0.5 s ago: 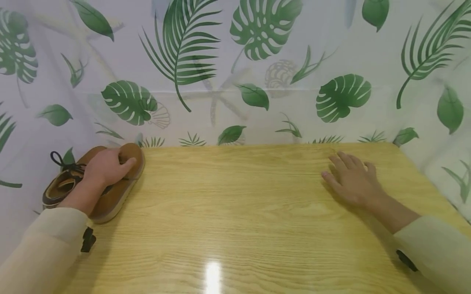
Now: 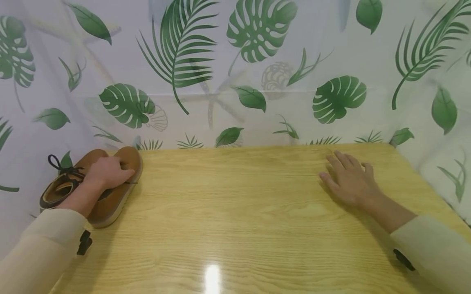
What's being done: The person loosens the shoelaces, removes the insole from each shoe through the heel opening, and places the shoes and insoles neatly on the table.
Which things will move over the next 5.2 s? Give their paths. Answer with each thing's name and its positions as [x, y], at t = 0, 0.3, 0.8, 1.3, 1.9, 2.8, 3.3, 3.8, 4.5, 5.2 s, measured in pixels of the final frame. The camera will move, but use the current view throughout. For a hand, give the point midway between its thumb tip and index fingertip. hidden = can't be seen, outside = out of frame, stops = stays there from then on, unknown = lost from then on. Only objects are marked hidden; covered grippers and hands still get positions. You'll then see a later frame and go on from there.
brown leather shoe with black laces: [115, 188] [117, 187] [122, 188] [126, 187] [132, 187] [142, 188] [150, 187] [156, 187] [164, 187] [172, 188]
left hand: [144, 164] [145, 169] [147, 171] [150, 172] [159, 170] [169, 162] [175, 163] [181, 164] [189, 164] [197, 165]
right hand: [323, 163] [321, 160] [319, 159] [313, 159] [308, 159] [304, 161] [301, 160] [296, 161] [290, 163] unknown

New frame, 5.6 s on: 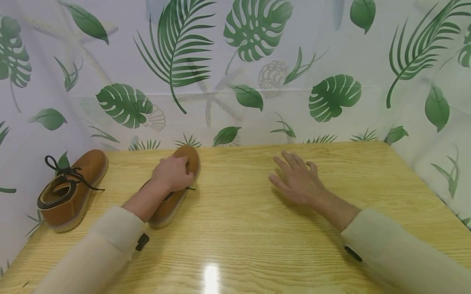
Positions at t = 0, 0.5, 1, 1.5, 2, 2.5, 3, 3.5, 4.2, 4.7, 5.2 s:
brown leather shoe with black laces: [175, 187] [180, 186] [187, 186] [194, 187] [200, 194] [209, 195] [210, 195] [211, 196] [221, 197] [223, 196] [229, 196]
left hand: [199, 166] [204, 165] [211, 166] [219, 166] [224, 172] [225, 163] [208, 162] [218, 158] stops

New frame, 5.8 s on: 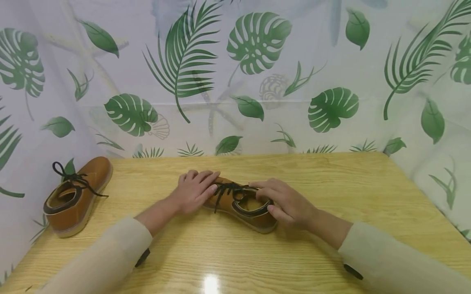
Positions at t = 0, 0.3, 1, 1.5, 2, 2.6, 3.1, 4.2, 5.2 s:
left hand: [227, 177] [229, 183] [237, 191] [238, 192] stops
right hand: [267, 196] [269, 191] [256, 185] [261, 187] [262, 185] [265, 182] [266, 182] [269, 184] [271, 184]

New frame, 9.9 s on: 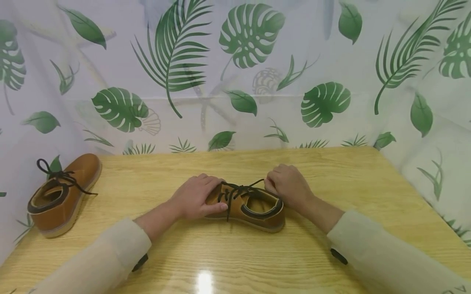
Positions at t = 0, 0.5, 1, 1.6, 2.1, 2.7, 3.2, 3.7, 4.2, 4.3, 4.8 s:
right hand: [276, 179] [277, 180] [264, 178] [263, 183] [264, 179] [269, 180] [273, 181] [273, 179] [273, 179] stops

